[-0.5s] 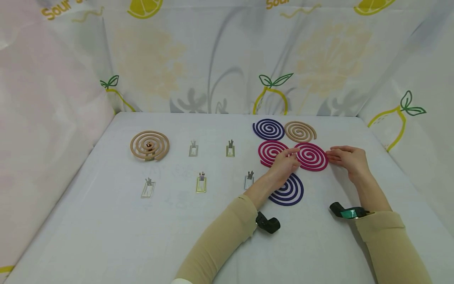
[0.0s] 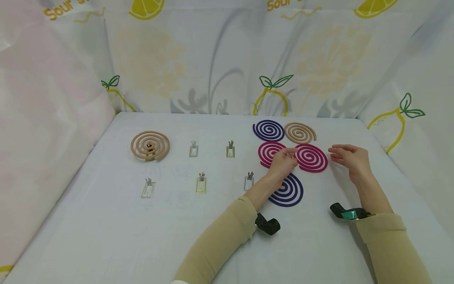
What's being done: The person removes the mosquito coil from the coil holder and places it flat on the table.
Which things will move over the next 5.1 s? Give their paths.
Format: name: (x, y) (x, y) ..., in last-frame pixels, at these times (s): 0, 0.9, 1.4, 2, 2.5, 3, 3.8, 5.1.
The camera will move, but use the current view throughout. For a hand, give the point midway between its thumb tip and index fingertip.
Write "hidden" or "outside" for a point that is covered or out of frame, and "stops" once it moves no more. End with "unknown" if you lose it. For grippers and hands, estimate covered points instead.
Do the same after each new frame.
left hand: (295, 157) (270, 144) (254, 150) (217, 154) (190, 143) (161, 133) (118, 133) (129, 142)
right hand: (329, 146) (310, 142) (298, 144) (270, 141) (236, 134) (207, 135) (171, 137) (159, 150)

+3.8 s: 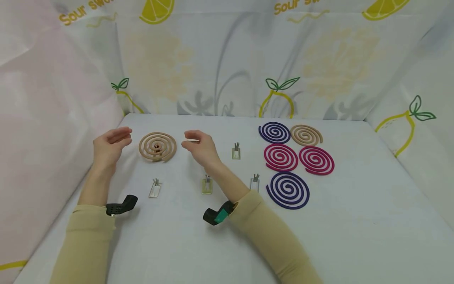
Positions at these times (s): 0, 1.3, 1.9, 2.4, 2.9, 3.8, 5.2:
tan spiral mosquito coil: (157, 147) (158, 147) (159, 147) (158, 146) (158, 145) (160, 142) (167, 140)
left hand: (127, 134) (137, 143) (139, 143) (138, 142) (137, 142) (137, 138) (144, 135)
right hand: (178, 138) (166, 150) (166, 149) (167, 148) (167, 148) (170, 145) (180, 139)

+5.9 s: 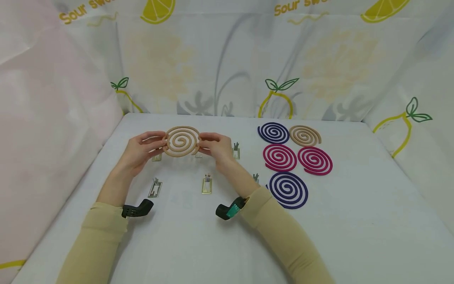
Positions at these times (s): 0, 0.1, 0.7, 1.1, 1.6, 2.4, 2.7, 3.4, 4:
tan spiral mosquito coil: (182, 141) (184, 141) (193, 143) (198, 144) (208, 149) (229, 159) (239, 161) (257, 171) (280, 177)
left hand: (162, 138) (164, 138) (174, 140) (178, 140) (188, 145) (210, 155) (220, 158) (238, 166) (259, 171)
right hand: (194, 138) (196, 139) (205, 140) (212, 142) (222, 147) (244, 156) (254, 158) (272, 166) (292, 171)

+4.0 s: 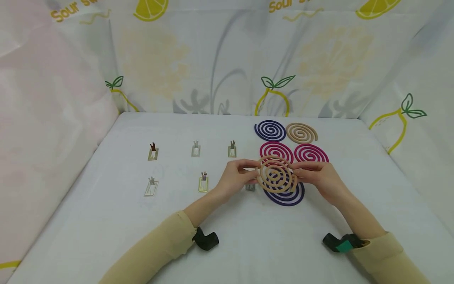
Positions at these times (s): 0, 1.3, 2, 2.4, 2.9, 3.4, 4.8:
tan spiral mosquito coil: (277, 175) (300, 177) (307, 178) (313, 179) (319, 183) (324, 189) (326, 192)
left hand: (256, 169) (280, 171) (287, 171) (293, 171) (300, 176) (304, 183) (306, 185)
right hand: (288, 169) (313, 170) (320, 170) (324, 170) (331, 173) stops

